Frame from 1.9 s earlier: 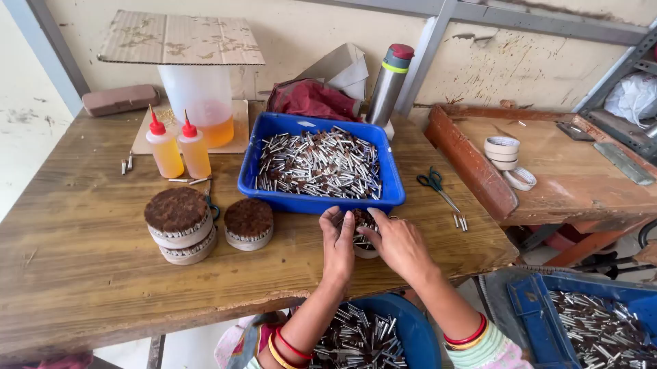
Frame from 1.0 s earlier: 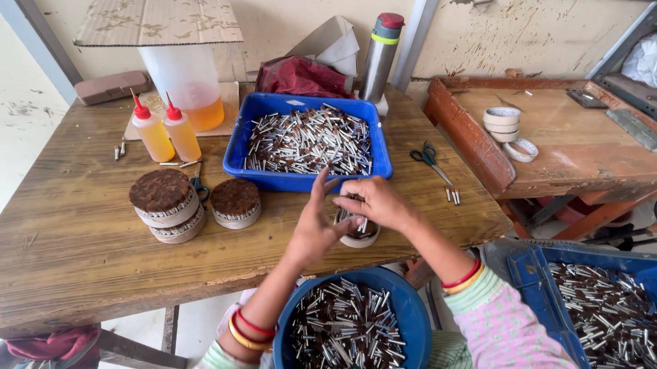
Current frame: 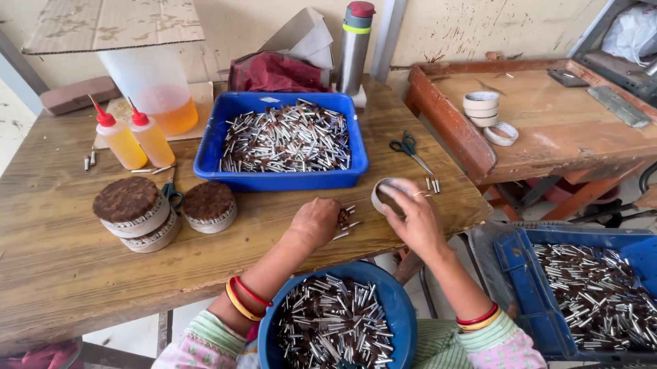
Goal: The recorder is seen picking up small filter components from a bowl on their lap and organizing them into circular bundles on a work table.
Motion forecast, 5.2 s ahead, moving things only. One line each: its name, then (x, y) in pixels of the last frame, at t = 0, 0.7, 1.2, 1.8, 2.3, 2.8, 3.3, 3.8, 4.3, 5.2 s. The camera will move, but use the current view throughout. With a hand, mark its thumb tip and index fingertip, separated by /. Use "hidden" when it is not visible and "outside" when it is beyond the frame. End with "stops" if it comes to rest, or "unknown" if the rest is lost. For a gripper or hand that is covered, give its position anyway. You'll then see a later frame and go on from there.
beige tape ring: (394, 196) (397, 198) (397, 198) (397, 198) (428, 176) (506, 130) (523, 128) hidden hidden hidden
handful of brown-tipped metal tubes: (341, 218) (341, 223) (303, 219) (314, 217) (305, 228) (314, 214) (355, 311) (335, 353) (330, 347) (326, 343)
left hand: (338, 225)/(335, 219) (329, 230)/(330, 230) (313, 207)/(316, 206) (316, 201)/(313, 200) (308, 210)/(307, 204) (318, 199)/(317, 194) (357, 293)/(358, 269) (338, 345)/(342, 330) (337, 336)/(338, 315) (345, 345)/(311, 301)
right hand: (381, 208)/(385, 180) (355, 230)/(352, 224) (351, 221)/(352, 210) (343, 202)/(353, 196) (423, 207)/(426, 199) (498, 148)/(510, 133) (342, 349)/(339, 268) outside/(311, 317) outside/(307, 312) (373, 353)/(327, 346)

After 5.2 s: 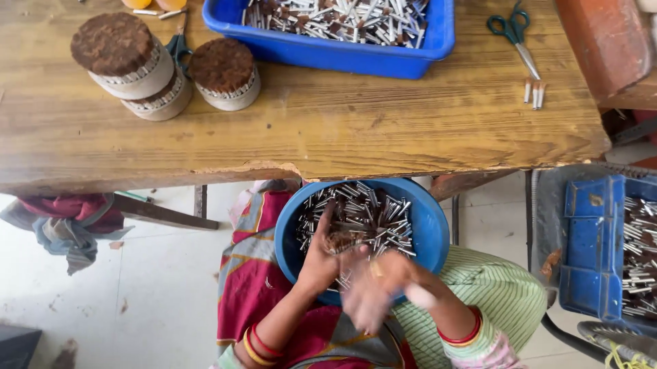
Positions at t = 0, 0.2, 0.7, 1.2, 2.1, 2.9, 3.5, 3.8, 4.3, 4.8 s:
left hand: (363, 250)/(334, 201) (358, 254)/(333, 205) (360, 250)/(329, 197) (362, 251)/(326, 194) (364, 252)/(347, 207) (358, 251)/(344, 210) (356, 248)/(344, 207) (357, 258)/(348, 212) stops
right hand: (392, 272)/(344, 250) (369, 272)/(340, 241) (361, 258)/(339, 236) (344, 250)/(342, 236) (362, 244)/(361, 236) (365, 235)/(362, 234) (370, 231)/(367, 232) (379, 222)/(373, 225) (375, 228)/(369, 231) (363, 238)/(360, 236)

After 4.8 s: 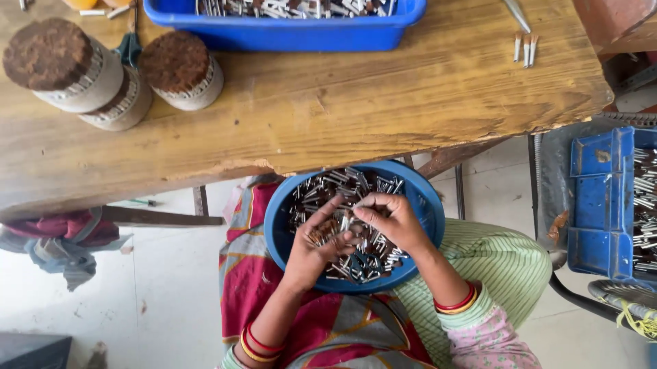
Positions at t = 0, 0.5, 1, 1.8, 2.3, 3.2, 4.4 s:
left hand: (347, 235)/(341, 198) (352, 237)/(356, 231) (345, 231)/(337, 197) (345, 232)/(340, 205) (348, 237)/(339, 195) (332, 224)/(325, 204) (350, 237)/(338, 193)
right hand: (355, 220)/(352, 218) (348, 223)/(341, 219) (367, 197)/(363, 205) (348, 225)/(349, 227) (355, 219)/(349, 215) (370, 201)/(365, 206) (354, 222)/(352, 221)

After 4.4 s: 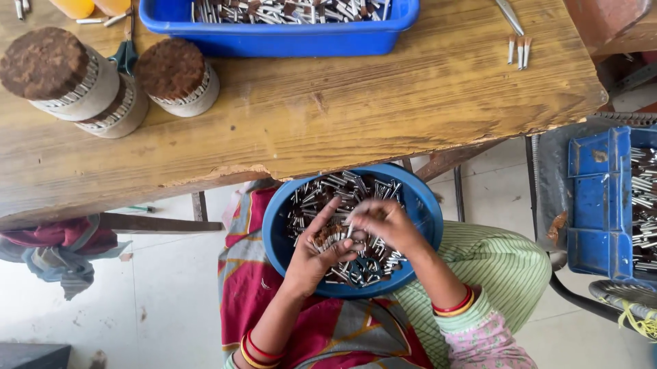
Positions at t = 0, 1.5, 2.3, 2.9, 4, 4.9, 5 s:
handful of brown-tipped metal tubes: (331, 239) (316, 235) (315, 237) (330, 241) (328, 247) (331, 242) (333, 239)
left hand: (348, 242)/(336, 198) (337, 236)/(329, 194) (330, 236)/(324, 203) (342, 246)/(333, 205) (348, 254)/(337, 206) (340, 246)/(332, 207) (341, 247)/(331, 206)
right hand: (352, 227)/(350, 226) (335, 217)/(335, 221) (339, 230)/(327, 215) (364, 217)/(359, 218) (343, 231)/(338, 231) (357, 216)/(352, 225) (348, 226)/(344, 228)

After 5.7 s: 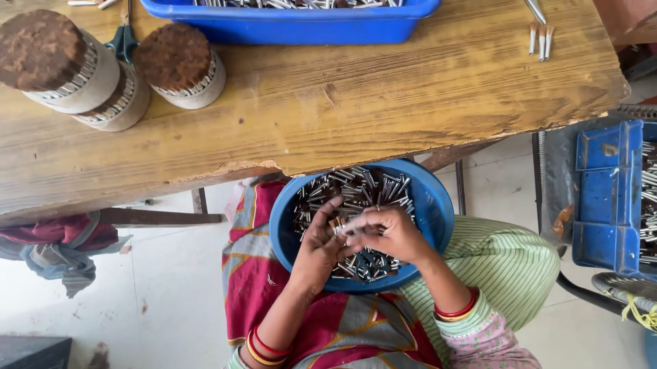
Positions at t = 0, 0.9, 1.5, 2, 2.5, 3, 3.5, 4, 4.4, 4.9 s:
round taped bundle of brown-tipped tubes: (53, 60) (53, 60) (53, 60) (229, 69) (336, 101) (340, 124) (330, 121) (348, 119) (341, 105) (343, 94)
green-handled scissors: (370, 259) hidden hidden (367, 229) (366, 249) (393, 103) (436, 63) (459, 76) stops
left hand: (345, 232)/(338, 199) (354, 240)/(345, 187) (137, 162)/(57, 119) (273, 86)/outside (359, 97)/(343, 26) (354, 149)/(299, 34) (341, 142)/(316, 33) (355, 59)/(383, 51) (342, 40)/(369, 28) (344, 37)/(353, 34)
right hand: (355, 238)/(348, 223) (363, 212)/(360, 215) (259, 91)/(257, 37) (381, 230)/(372, 223) (379, 264)/(372, 248) (403, 135)/(397, 87) (443, 92)/(440, 65) (345, 139)/(348, 44) (327, 123)/(339, 18) (344, 85)/(347, 31)

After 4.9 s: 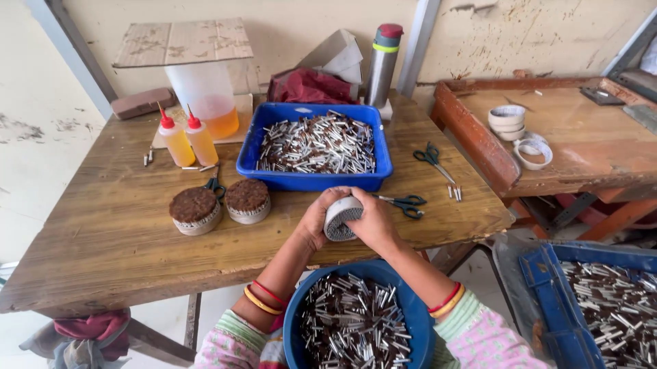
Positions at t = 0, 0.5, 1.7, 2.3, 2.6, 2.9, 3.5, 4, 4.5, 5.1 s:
handful of brown-tipped metal tubes: hidden (332, 209) (363, 355) (355, 338) (356, 352) (365, 343) (360, 352) (350, 335) stops
left hand: (344, 192)/(348, 191) (352, 212)/(325, 173) (367, 348)/(364, 321) (370, 350)/(341, 299) (372, 357)/(339, 303) (382, 356)/(348, 300) (371, 355)/(365, 324) (372, 344)/(355, 307) (369, 338)/(355, 303) (364, 343)/(355, 310)
right hand: (344, 217)/(345, 189) (363, 238)/(366, 192) outside/(338, 329) (370, 334)/(353, 319) (374, 356)/(359, 353) (362, 320)/(358, 318) outside/(340, 326) (369, 338)/(367, 331) (367, 337)/(366, 334) (377, 323)/(373, 328)

